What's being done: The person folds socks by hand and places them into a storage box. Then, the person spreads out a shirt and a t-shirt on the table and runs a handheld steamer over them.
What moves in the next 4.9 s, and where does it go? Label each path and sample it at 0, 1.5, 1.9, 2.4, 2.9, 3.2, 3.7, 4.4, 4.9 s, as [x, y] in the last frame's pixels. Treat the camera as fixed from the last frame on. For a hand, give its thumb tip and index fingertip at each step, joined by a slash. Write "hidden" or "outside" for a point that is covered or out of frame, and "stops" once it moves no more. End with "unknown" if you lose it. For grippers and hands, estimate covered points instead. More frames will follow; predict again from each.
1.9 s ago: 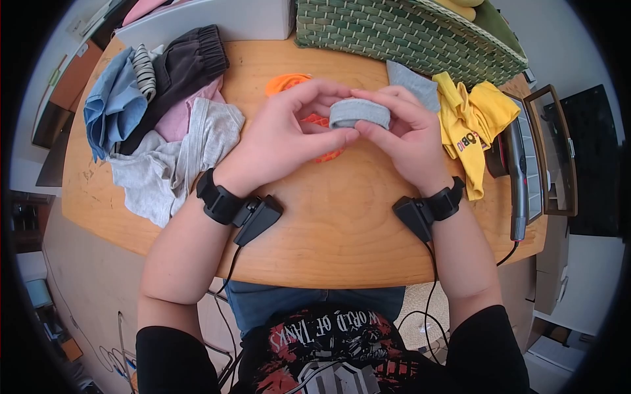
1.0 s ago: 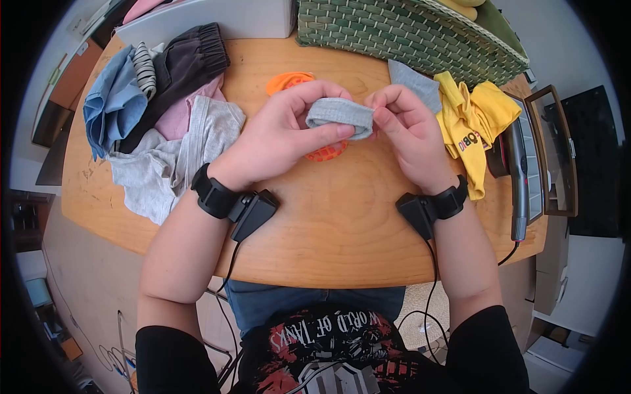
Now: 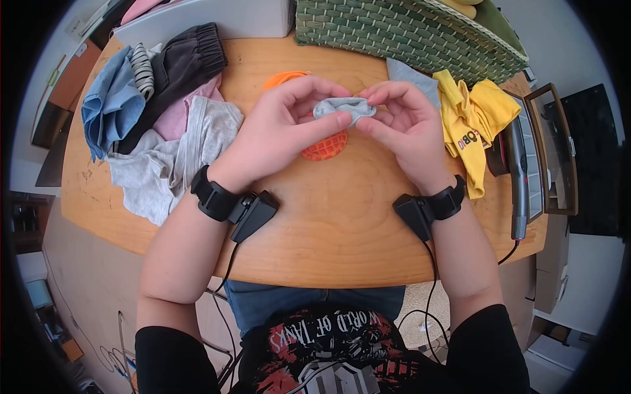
rolled gray sock: [344, 109] [352, 108] [349, 104] [350, 112] [344, 129] [346, 132] [343, 123] outside outside
left hand: [344, 127]/[347, 98] [338, 114]/[337, 103] [343, 124]/[341, 91] [344, 123]/[345, 103] [336, 133]/[335, 115] [332, 129]/[330, 123] [338, 138]/[335, 119] outside outside
right hand: [366, 120]/[372, 94] [372, 110]/[371, 92] [371, 105]/[366, 92] [372, 106]/[364, 94] [361, 116]/[361, 115] [357, 120]/[358, 118] [355, 135]/[357, 124] [373, 102]/[364, 114] [373, 105]/[366, 112]

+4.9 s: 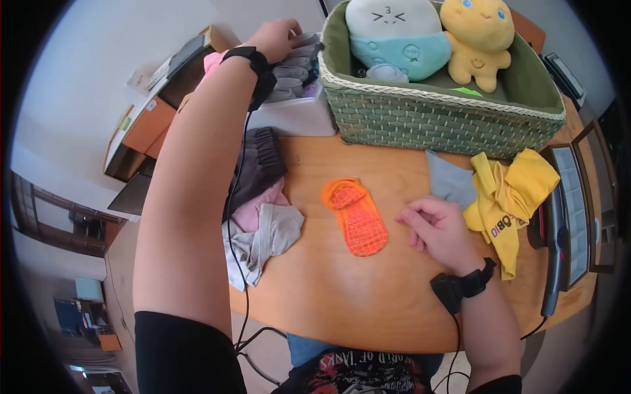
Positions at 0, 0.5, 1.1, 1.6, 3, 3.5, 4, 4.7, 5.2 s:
gray sock with orange grip dots: [451, 181] [451, 181] [447, 193] [411, 228] [396, 222] [393, 234] [399, 231] [403, 239] [392, 236]
left hand: [297, 41]/[297, 34] [268, 43]/[269, 44] [369, 235]/[373, 231] [370, 243]/[383, 201] [355, 201]/[377, 219] [371, 230]/[388, 231] [363, 228]/[385, 225] [372, 266]/[394, 246] [363, 255]/[382, 234]
right hand: [404, 214]/[400, 218] [406, 214]/[404, 223] [452, 194]/[463, 183] [430, 207]/[419, 208] [445, 188]/[422, 192] [432, 191]/[421, 198] [477, 186]/[451, 192] [471, 185]/[453, 183] [460, 204]/[428, 202]

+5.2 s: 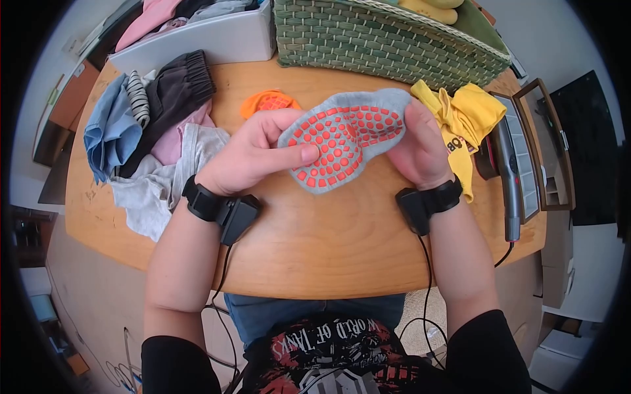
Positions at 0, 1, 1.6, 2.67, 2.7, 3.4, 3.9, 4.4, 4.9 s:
gray sock with orange grip dots: [346, 134] [346, 142] [345, 140] [321, 107] [320, 105] [326, 119] [332, 114] stops
left hand: [314, 153]/[333, 134] [311, 168]/[332, 144] [307, 168]/[331, 142] [310, 104]/[331, 84] [311, 104]/[330, 84] [317, 117]/[333, 100] [318, 120]/[338, 104] [339, 138]/[350, 112] [330, 128]/[337, 112]
right hand: [419, 100]/[384, 98] [413, 89]/[395, 96] [411, 91]/[392, 90] [390, 100]/[378, 92] [381, 106]/[373, 96] [352, 150]/[346, 130] [354, 135]/[359, 123] [356, 132]/[366, 125] [360, 124]/[374, 108]

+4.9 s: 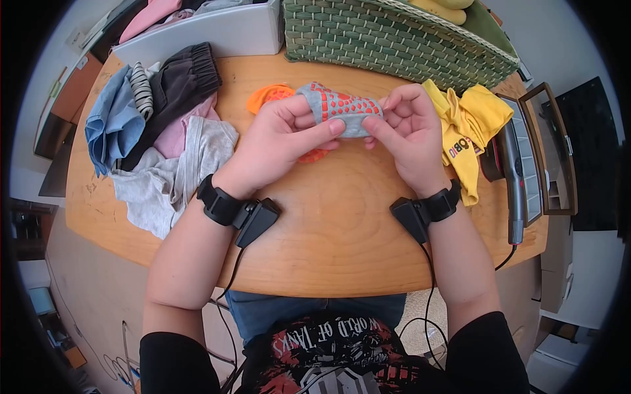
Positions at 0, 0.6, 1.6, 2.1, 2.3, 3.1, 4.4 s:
left hand: [339, 125]/[347, 108] [338, 126]/[345, 91] [327, 111]/[339, 89] [339, 131]/[347, 96] [336, 125]/[341, 94] [330, 115]/[338, 96] [329, 113]/[343, 110]
right hand: [370, 121]/[385, 105] [363, 133]/[358, 121] [357, 132]/[366, 118] [360, 125]/[369, 107] [364, 117]/[359, 104] [373, 115]/[364, 106] [358, 151]/[359, 143]

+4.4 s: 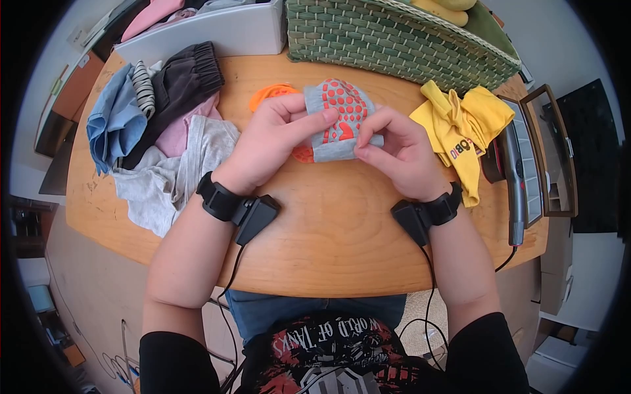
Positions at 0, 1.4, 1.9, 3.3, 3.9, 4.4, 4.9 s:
gray sock with orange grip dots: [341, 118] [344, 110] [347, 108] [347, 111] [349, 105] [351, 103] [347, 107]
left hand: [332, 113]/[346, 110] [337, 128]/[344, 98] [327, 112]/[343, 96] [342, 137]/[350, 107] [339, 124]/[341, 108] [336, 117]/[340, 103] [338, 126]/[345, 103]
right hand: [360, 152]/[361, 144] [353, 153]/[350, 128] [357, 142]/[361, 121] [363, 131]/[358, 116] [374, 120]/[369, 106] [377, 115]/[373, 105] [360, 129]/[363, 114]

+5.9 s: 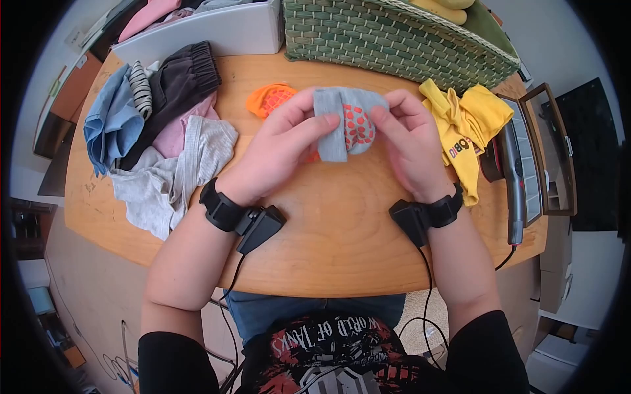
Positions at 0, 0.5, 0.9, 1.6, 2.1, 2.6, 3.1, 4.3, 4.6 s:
gray sock with orange grip dots: [348, 120] [343, 115] [355, 123] [356, 116] [356, 122] [357, 122] [359, 126] [354, 137] [352, 140]
left hand: [333, 115]/[350, 100] [327, 99]/[316, 82] [343, 120]/[329, 116] [339, 119]/[341, 88] [347, 128]/[338, 93] [343, 128]/[334, 96] [353, 133]/[337, 101] [346, 147]/[345, 118] [349, 155]/[340, 126]
right hand: [379, 107]/[373, 104] [375, 116]/[350, 106] [363, 129]/[353, 97] [358, 142]/[363, 81] [350, 156]/[361, 84] [346, 160]/[360, 88] [347, 165]/[361, 90] [338, 179]/[352, 99] [339, 178]/[345, 107]

